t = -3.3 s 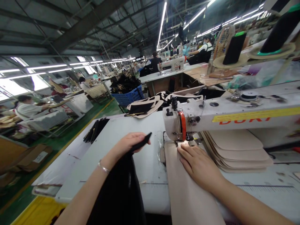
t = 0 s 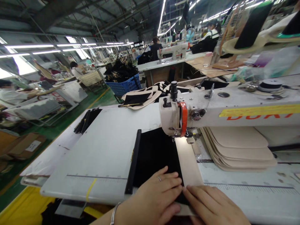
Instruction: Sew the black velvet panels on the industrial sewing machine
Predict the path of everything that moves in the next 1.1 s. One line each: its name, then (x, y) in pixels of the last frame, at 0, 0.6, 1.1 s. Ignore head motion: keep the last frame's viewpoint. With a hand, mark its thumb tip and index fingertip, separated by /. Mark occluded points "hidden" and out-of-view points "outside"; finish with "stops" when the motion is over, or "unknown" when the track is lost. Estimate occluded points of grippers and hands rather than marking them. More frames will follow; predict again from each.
beige panel with black stripe: (188, 166) (185, 149) (182, 141)
black velvet zipper panel: (156, 159) (154, 139) (152, 126)
left hand: (180, 206)/(186, 191) (171, 172)/(178, 169) (168, 150)/(174, 149)
right hand: (195, 209)/(184, 191) (185, 177)/(179, 165) (180, 160)/(176, 149)

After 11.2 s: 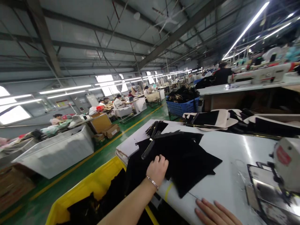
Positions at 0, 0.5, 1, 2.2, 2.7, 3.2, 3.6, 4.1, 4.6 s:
bunch of black velvet zipper panels: (176, 157) (181, 139) (195, 144) stops
black velvet zipper panel: hidden hidden hidden hidden hidden hidden (178, 143) outside outside
left hand: (163, 165)/(166, 163) (189, 155)/(187, 142) (218, 195)/(219, 186) outside (289, 215)/outside (229, 173)/(234, 164) (184, 134)/(185, 133) (241, 181)/(239, 174) (279, 203)/(283, 202)

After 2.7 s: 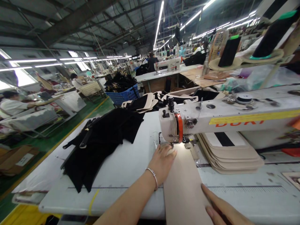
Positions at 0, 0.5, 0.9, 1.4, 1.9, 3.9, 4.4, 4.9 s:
beige panel with black stripe: (184, 186) (179, 178) (179, 175) (185, 182) (192, 197) (192, 180) (193, 180) (186, 166)
black velvet zipper panel: hidden hidden (101, 143) (152, 187) (157, 195) (161, 183) (162, 187) (157, 164)
left hand: (172, 159)/(178, 152) (144, 150)/(147, 141) (106, 130)/(108, 128) (150, 152)/(150, 147) (168, 155)/(170, 153) outside (180, 185)/(185, 169) (180, 203)/(185, 191)

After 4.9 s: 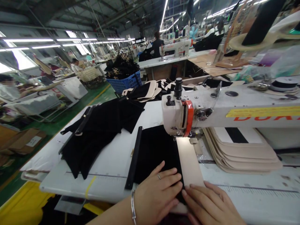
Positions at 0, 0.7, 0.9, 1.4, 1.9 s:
beige panel with black stripe: (188, 162) (186, 148) (184, 143) (181, 139) (180, 139)
black velvet zipper panel: (156, 156) (156, 135) (154, 128) (153, 120) (152, 120)
left hand: (178, 200)/(185, 187) (173, 167)/(179, 165) (170, 156)/(177, 155) (172, 142)/(175, 143) (171, 142)/(175, 142)

